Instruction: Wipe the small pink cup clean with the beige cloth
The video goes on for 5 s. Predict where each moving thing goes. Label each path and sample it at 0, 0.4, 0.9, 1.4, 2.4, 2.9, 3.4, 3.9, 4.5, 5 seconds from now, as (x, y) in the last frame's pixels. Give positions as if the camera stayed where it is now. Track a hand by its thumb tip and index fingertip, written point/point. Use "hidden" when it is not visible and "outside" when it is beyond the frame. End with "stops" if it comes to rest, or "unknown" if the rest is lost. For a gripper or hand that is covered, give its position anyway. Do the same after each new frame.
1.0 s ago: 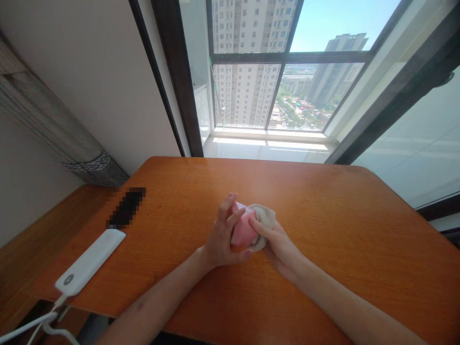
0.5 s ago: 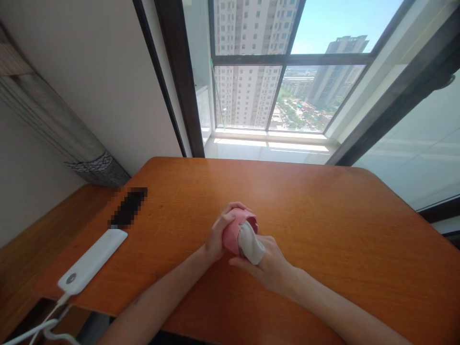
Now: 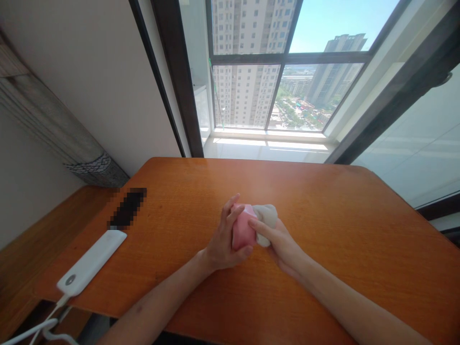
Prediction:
small pink cup: (243, 228) (234, 226) (243, 228) (234, 229) (236, 226) (243, 237) (247, 233) (251, 228) (251, 219) (253, 237)
beige cloth: (264, 220) (248, 238) (263, 222) (244, 243) (255, 225) (258, 214) (247, 242) (275, 221) (276, 232) (272, 228)
left hand: (250, 246)/(242, 205) (227, 212)/(240, 206) (249, 245)/(239, 204) (230, 206)/(245, 208) (230, 205)/(249, 211) (242, 225)/(249, 213) (260, 264)/(252, 228) (263, 257)/(245, 216) (237, 213)/(252, 207) (256, 247)/(248, 249)
right hand: (247, 221)/(244, 216) (241, 252)/(239, 254) (246, 220)/(242, 219) (239, 252)/(240, 259) (265, 232)/(262, 241) (268, 234)/(256, 212) (248, 226)/(244, 208) (267, 205)/(255, 207) (272, 214)/(261, 208) (260, 210)/(245, 211)

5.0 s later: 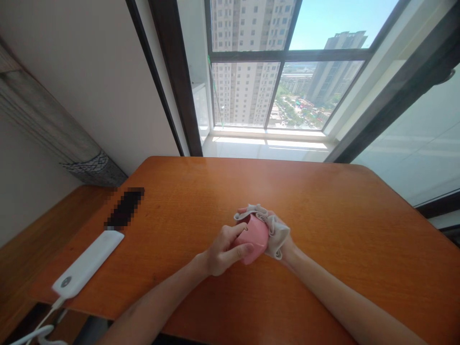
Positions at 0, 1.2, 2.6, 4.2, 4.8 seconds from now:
small pink cup: (252, 238) (237, 219) hidden (238, 227) (234, 220)
beige cloth: (272, 228) (242, 244) (243, 244) hidden (251, 229)
left hand: (255, 248)/(247, 250) (229, 207)/(249, 214) unknown
right hand: (259, 210)/(244, 211) (246, 258)/(240, 240) (248, 243)/(235, 216) unknown

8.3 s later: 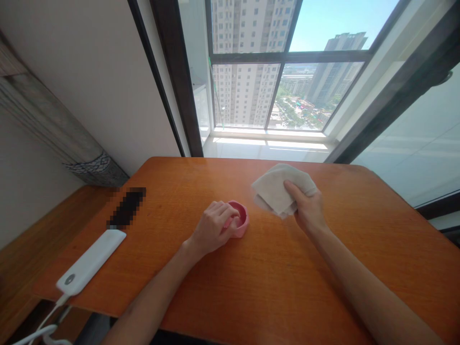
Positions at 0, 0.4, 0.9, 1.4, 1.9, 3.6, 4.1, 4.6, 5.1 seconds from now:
small pink cup: (236, 218) (235, 220) (229, 214) (233, 219) (230, 218) (225, 210) (230, 215) (233, 221) (232, 217)
beige cloth: (282, 188) (249, 204) (247, 207) stops
left hand: (239, 220)/(239, 221) (227, 235)/(232, 239) (247, 227)/(245, 230) (231, 231)/(231, 236) (230, 236)/(229, 232) (241, 225)/(235, 227) (239, 232)/(235, 234) (233, 237)/(231, 235) (248, 241)/(242, 231)
right hand: (285, 183)/(288, 180) (244, 209)/(238, 196) (244, 212)/(237, 197) (245, 211)/(237, 196) (244, 213)/(237, 196) (242, 216)/(236, 197) (243, 214)/(239, 195) stops

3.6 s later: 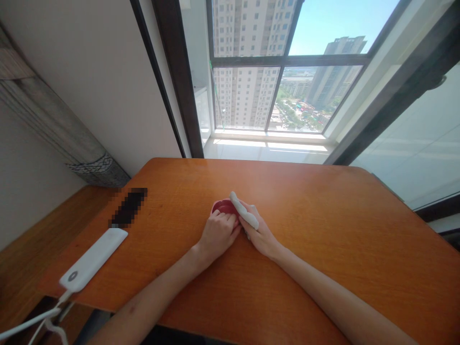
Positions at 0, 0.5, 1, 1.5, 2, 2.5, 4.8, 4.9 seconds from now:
small pink cup: (224, 211) (229, 216) (232, 221) (232, 217) (234, 217) (235, 222) (217, 202) (217, 201)
beige cloth: (244, 211) (246, 210) (248, 208) (247, 209) (248, 208) (249, 207) hidden (254, 205)
left hand: (240, 225)/(235, 228) (238, 232)/(234, 234) (232, 236)/(230, 235) (247, 241)/(241, 231) (248, 233)/(243, 234) (232, 235)/(228, 237) (227, 210)/(225, 214) (228, 210)/(225, 213)

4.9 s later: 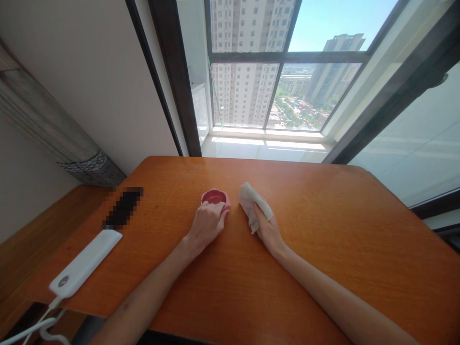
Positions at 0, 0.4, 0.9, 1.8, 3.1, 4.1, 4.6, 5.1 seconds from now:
small pink cup: (215, 201) (216, 205) (216, 205) (215, 204) (339, 195) stops
beige cloth: (254, 206) (256, 219) (255, 220) (256, 220) (256, 220) (248, 217) (265, 220) (319, 230)
left hand: (227, 210)/(224, 213) (211, 202)/(216, 193) (206, 196)/(210, 192) (207, 197)/(211, 192) (201, 195)/(211, 196) (203, 196)/(213, 198) stops
right hand: (256, 204)/(251, 191) (233, 232)/(238, 201) (232, 232)/(235, 206) (218, 227)/(217, 206) (332, 200)/(341, 204) (259, 197)/(257, 197) (275, 208)/(279, 208) unknown

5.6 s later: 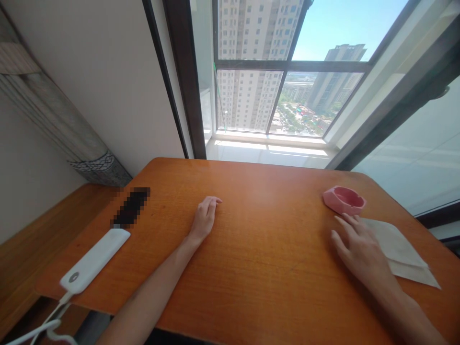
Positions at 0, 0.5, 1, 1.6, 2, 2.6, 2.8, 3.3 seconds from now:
left hand: (214, 200)/(222, 203) (233, 217)/(244, 217) (214, 198)/(244, 207) (221, 201)/(222, 217) (216, 207)/(222, 204) (221, 213)/(227, 204) stops
right hand: (332, 233)/(331, 217) (248, 228)/(241, 211) (262, 209)/(239, 207) (259, 213)/(237, 212) (250, 230)/(240, 222) (255, 225)/(251, 210) stops

